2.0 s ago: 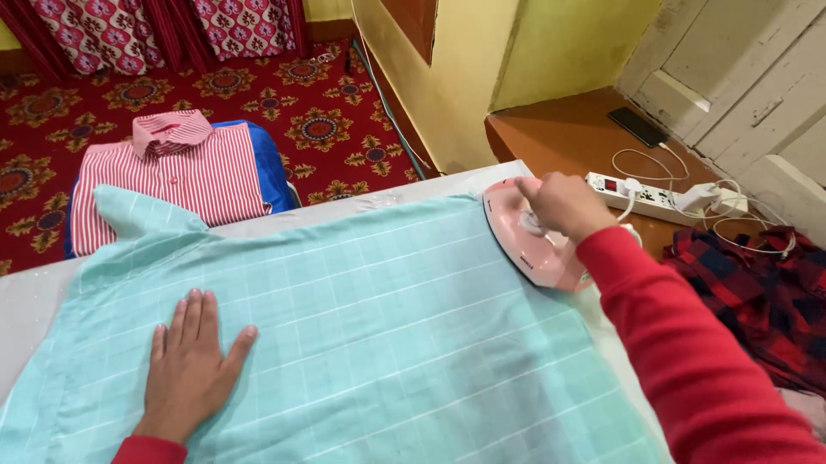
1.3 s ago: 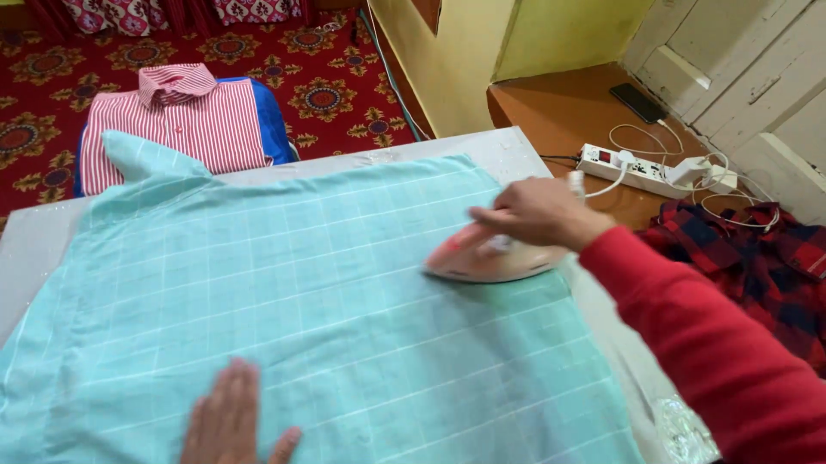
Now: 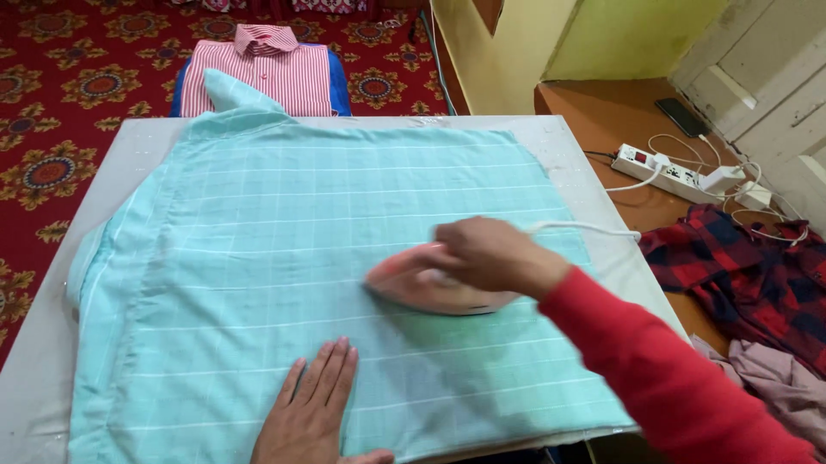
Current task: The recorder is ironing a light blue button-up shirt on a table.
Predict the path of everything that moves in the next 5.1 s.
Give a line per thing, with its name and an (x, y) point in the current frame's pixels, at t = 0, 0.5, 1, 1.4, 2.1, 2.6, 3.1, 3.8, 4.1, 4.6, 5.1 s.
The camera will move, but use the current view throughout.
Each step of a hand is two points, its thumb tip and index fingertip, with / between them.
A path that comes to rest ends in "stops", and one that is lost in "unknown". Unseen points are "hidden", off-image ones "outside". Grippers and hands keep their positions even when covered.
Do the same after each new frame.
pink electric iron: (441, 282) (553, 275) (469, 339) (571, 351) (338, 455) (610, 397) (286, 436) (434, 343) (531, 331) (641, 327) (644, 322)
left hand: (388, 453)/(346, 351) (220, 383)/(160, 320) (252, 459)/(234, 344) outside/(206, 364) (218, 430)/(199, 347) (227, 435)/(201, 349) (194, 347)/(186, 301) (197, 343)/(175, 298) (200, 344)/(178, 296) (198, 356)/(181, 303) (195, 342)/(170, 301)
right hand: (425, 269)/(446, 255) (539, 241)/(572, 261) (445, 314)/(484, 322) (571, 324)/(592, 334) (296, 461)/(374, 439) (607, 380)/(647, 385) (235, 435)/(293, 409) (418, 294)/(444, 294) (525, 290)/(528, 279) (640, 267)/(661, 310) (641, 261)/(655, 298)

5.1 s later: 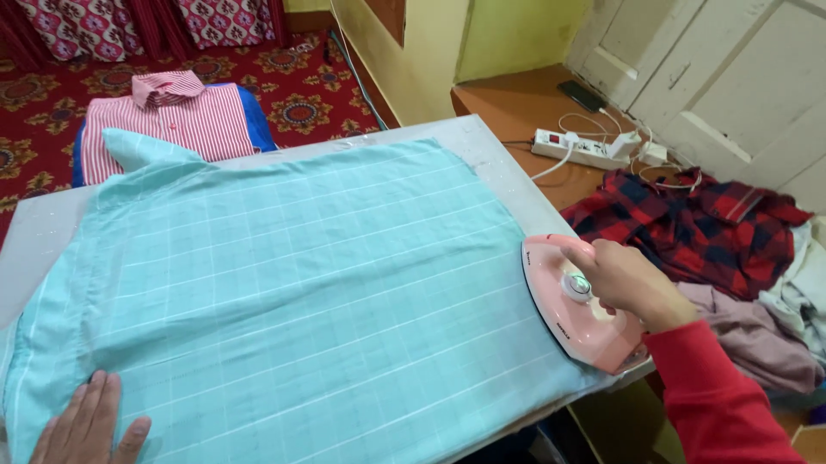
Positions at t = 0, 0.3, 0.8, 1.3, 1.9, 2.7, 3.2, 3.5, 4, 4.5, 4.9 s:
pink electric iron: (581, 303) (585, 303) (567, 343) (556, 369) (425, 441) (472, 236) (460, 221) (446, 211) (422, 155) (388, 218) (367, 168)
left hand: (143, 418)/(108, 380) (153, 431)/(132, 389) (397, 454)/(367, 377) outside/(357, 384) outside/(341, 383) (407, 292)/(379, 242) (406, 294)/(375, 242) (407, 295)/(373, 243) (407, 299)/(370, 247) (418, 333)/(421, 283) (409, 317)/(421, 287)
right hand: (566, 247)/(587, 279) (566, 245)/(596, 283) (579, 321)/(556, 311) (565, 330)/(590, 336) (420, 382)/(454, 406) (469, 185)/(489, 207) (460, 169)/(476, 189) (446, 164)/(462, 184) (420, 110)/(433, 127) (384, 176)/(402, 193) (357, 121)/(376, 140)

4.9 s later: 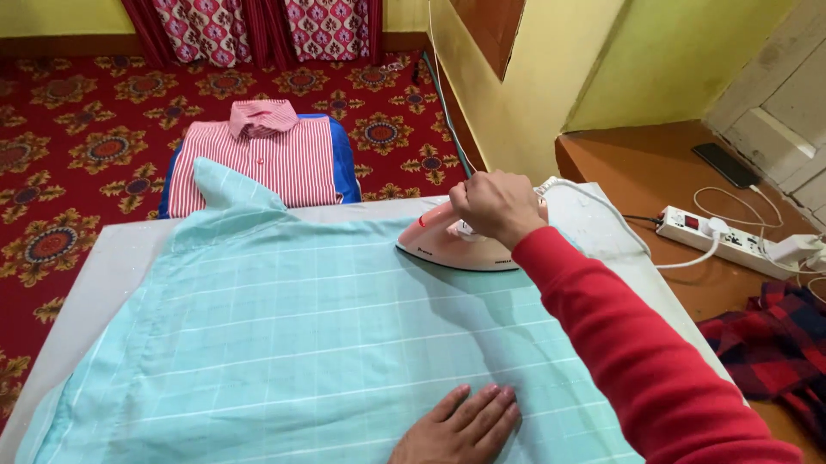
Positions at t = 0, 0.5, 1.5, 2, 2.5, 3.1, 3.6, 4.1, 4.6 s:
pink electric iron: (462, 240) (479, 333) (373, 367) (336, 230) (427, 316) (566, 239) (538, 291) (420, 281) (437, 385)
left hand: (490, 441)/(511, 406) (497, 456)/(517, 411) (498, 432)/(510, 406) (497, 435)/(505, 418) (469, 440)/(493, 401) (476, 434)/(497, 394) (322, 351)/(307, 300) (276, 307)/(252, 260) (227, 292)/(196, 255)
right hand: (461, 185)/(478, 207) (484, 279)/(500, 305) (373, 314)/(400, 324) (322, 173)/(346, 191) (406, 305)/(435, 284) (555, 214)/(580, 198) (516, 248)/(545, 257) (391, 260)/(428, 250) (431, 379)/(464, 349)

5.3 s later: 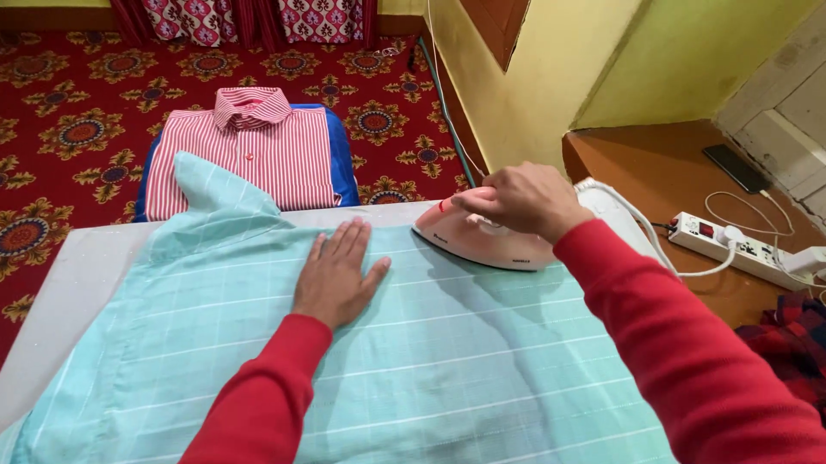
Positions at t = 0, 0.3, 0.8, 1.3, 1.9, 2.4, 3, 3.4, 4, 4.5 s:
pink electric iron: (488, 236) (513, 228) (510, 241) (300, 259) (175, 288) (165, 388) (119, 381) (117, 351) (123, 404) outside
left hand: (386, 261)/(364, 222) (295, 264)/(270, 225) (226, 287)/(190, 245) (189, 302)/(161, 261) (87, 364)/(52, 361) (67, 386)/(52, 385) (75, 402)/(47, 406) (62, 407)/(37, 416) outside outside
right hand: (459, 196)/(497, 210) (484, 200)/(518, 206) (488, 214)/(514, 213) (257, 234)/(318, 227) (100, 255)/(181, 266) (82, 389)/(182, 351) (40, 372)/(135, 341) (35, 345)/(139, 314) (99, 392)/(104, 361) outside

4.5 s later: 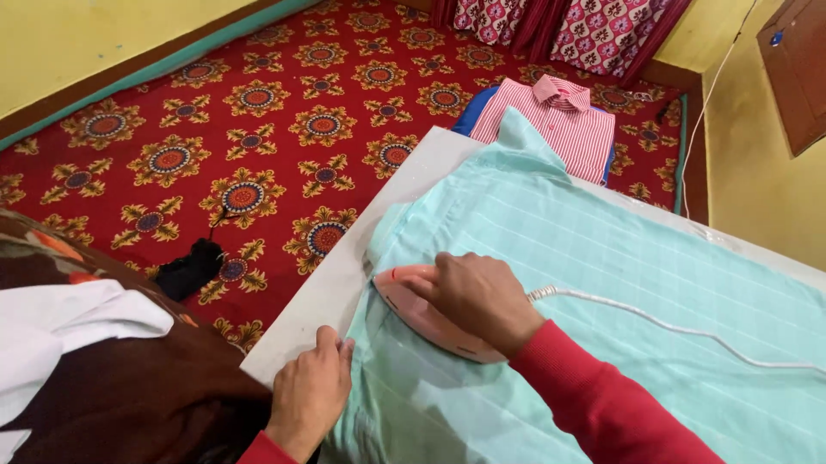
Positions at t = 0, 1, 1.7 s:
pink electric iron: (439, 316) (480, 450) (514, 423)
left hand: (351, 344)/(331, 349) (342, 366)/(320, 367) (428, 355)/(432, 310)
right hand: (408, 281)/(451, 288) (453, 432)/(496, 428) (509, 362)/(526, 378)

